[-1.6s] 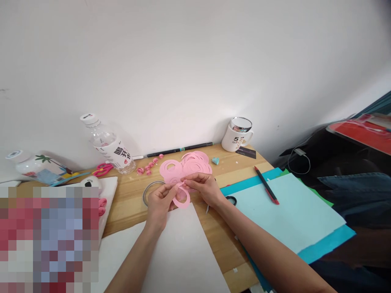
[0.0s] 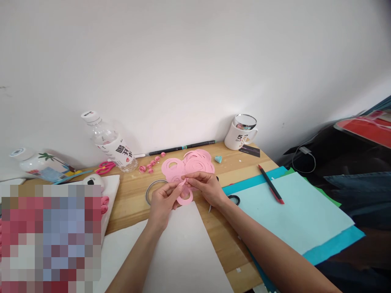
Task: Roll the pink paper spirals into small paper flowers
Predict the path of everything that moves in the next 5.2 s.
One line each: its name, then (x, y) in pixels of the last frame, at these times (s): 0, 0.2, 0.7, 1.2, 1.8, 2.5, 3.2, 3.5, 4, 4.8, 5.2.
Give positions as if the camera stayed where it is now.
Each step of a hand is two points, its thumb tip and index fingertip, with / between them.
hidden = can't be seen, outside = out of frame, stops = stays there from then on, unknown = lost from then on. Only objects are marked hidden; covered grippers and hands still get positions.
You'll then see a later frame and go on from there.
left hand: (184, 186)/(184, 185) (185, 186)/(185, 185) (183, 186)/(184, 185) (185, 186)/(185, 186) (184, 186)/(183, 184) (183, 184)/(181, 184) (184, 186)/(183, 186) (186, 188)/(185, 188) (187, 188)/(187, 193) (181, 185)/(179, 186) (182, 186)/(180, 186)
right hand: (190, 180)/(186, 178) (189, 182)/(189, 181) (189, 183)/(186, 179) (188, 185)/(189, 182) (189, 184)/(187, 181) (189, 182)/(185, 180) (189, 182)/(185, 180) (187, 188)/(188, 184) (185, 199)/(188, 188) (188, 182)/(189, 179) (187, 185)/(189, 180)

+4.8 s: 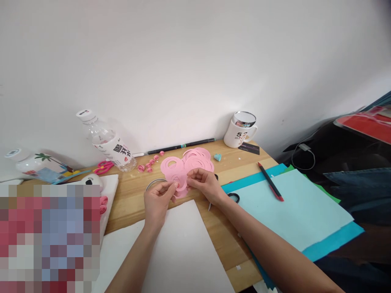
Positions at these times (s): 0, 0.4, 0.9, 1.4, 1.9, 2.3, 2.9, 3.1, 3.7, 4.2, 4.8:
left hand: (179, 184)/(178, 185) (181, 185)/(179, 185) (190, 190)/(182, 187) (176, 182)/(173, 187) (180, 185)/(179, 187) (179, 186)/(179, 185) (179, 184)/(177, 185) (178, 184)/(176, 185) (176, 184)/(174, 183) (180, 186)/(177, 182) (180, 186)/(178, 182)
right hand: (186, 181)/(187, 178) (186, 184)/(187, 179) (185, 187)/(187, 183) (179, 194)/(184, 187) (183, 192)/(181, 198) (185, 191)/(180, 194) (184, 188)/(183, 191) (182, 187)/(183, 189) (181, 186)/(180, 190) (184, 187)/(180, 188) (185, 187)/(181, 187)

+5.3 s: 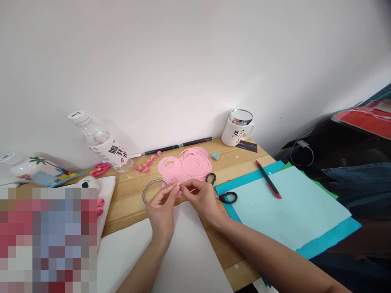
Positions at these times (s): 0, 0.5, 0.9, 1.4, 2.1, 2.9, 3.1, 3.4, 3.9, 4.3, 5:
pink paper spiral: (178, 186) (181, 185) (179, 186) (179, 186) (179, 187) (178, 188) (179, 187) (179, 186) (179, 186) (177, 186) (160, 182)
thin roll of white tape: (153, 192) (153, 192) (153, 192) (153, 192) (153, 192) (153, 192) (153, 192) (153, 192) (153, 192) (153, 192) (162, 196)
left hand: (179, 187)/(176, 184) (183, 187)/(178, 182) (179, 187)/(176, 182) (182, 187)/(175, 180) (179, 188)/(179, 184) (181, 188)/(179, 184) (182, 187)/(178, 181) (183, 187)/(178, 180) (181, 188)/(179, 180) (176, 188)/(176, 181) (159, 186)/(163, 180)
right hand: (182, 187)/(179, 190) (183, 186)/(184, 192) (181, 188)/(180, 192) (182, 188)/(183, 194) (182, 190)/(180, 192) (183, 193)/(185, 199) (184, 190)/(187, 196) (184, 189)/(186, 195) (184, 190)/(186, 196) (181, 189)/(180, 191) (171, 204)/(166, 200)

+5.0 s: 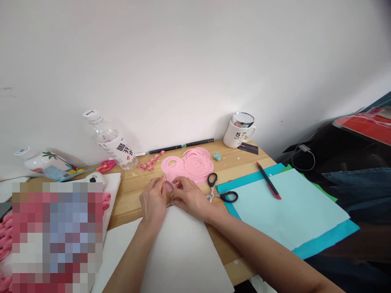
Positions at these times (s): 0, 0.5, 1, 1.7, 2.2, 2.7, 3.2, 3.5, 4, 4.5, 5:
pink paper spiral: (164, 179) (164, 177) (158, 175) (144, 174) stops
thin roll of white tape: (166, 193) (167, 188) (166, 189) (160, 186) stops
black-handled scissors: (216, 193) (216, 193) (216, 193) (212, 189) (211, 186) (215, 170) (212, 169) (206, 175) (192, 194) stops
left hand: (163, 183)/(166, 177) (163, 182)/(167, 176) (159, 179)/(159, 174) (147, 175)/(142, 173) stops
right hand: (174, 200)/(169, 197) (173, 196)/(169, 195) (178, 193)/(175, 180) (225, 193)/(206, 189) (220, 184)/(209, 186) (218, 172)/(220, 171) (216, 167)/(214, 165) (210, 172)/(209, 171) (205, 189)/(195, 175) (199, 203)/(191, 177) (190, 205)/(187, 179)

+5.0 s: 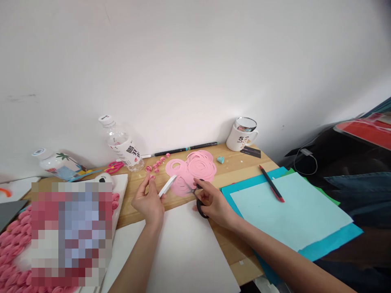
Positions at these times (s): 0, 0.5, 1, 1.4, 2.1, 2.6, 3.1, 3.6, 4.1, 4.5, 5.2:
pink paper spiral: (151, 175) (152, 174) (154, 175) (154, 174) (154, 173) (168, 180) (172, 180) (179, 178) (180, 181) (181, 180) (187, 184)
black-handled scissors: (197, 195) (191, 194) (189, 193) (190, 194) (195, 194) (223, 195) (228, 192) stops
small piece of white tape: hidden hidden hidden hidden (178, 180) (212, 194) (211, 195) (203, 191) (193, 186) (186, 181) hidden
left hand: (154, 177)/(149, 175) (154, 177)/(149, 174) (156, 178)/(150, 173) (156, 178)/(149, 173) (156, 179)/(151, 172) (168, 183)/(170, 178) (172, 184)/(174, 178) (181, 181)/(179, 176) (183, 182)/(181, 178) (183, 181)/(181, 178) (188, 185)/(188, 182)
right hand: (196, 205)/(193, 180) (185, 207)/(186, 192) (183, 206)/(187, 198) (183, 210)/(186, 199) (189, 204)/(197, 197) (236, 194)/(222, 195) (214, 194)/(212, 196) (214, 194)/(214, 198) (194, 183)/(197, 187) (188, 185)/(188, 188) (189, 187)/(190, 190)

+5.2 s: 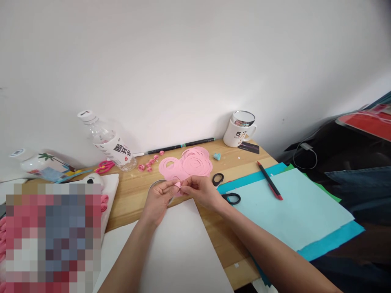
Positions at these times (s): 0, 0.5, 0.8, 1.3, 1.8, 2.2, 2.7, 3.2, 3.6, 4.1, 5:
right hand: (180, 188)/(182, 191) (183, 189)/(183, 191) (184, 188)/(185, 191) (184, 189)/(185, 193) (182, 186)/(186, 182) (182, 186)/(185, 183) (182, 184)/(185, 184) (183, 184)/(182, 188) stops

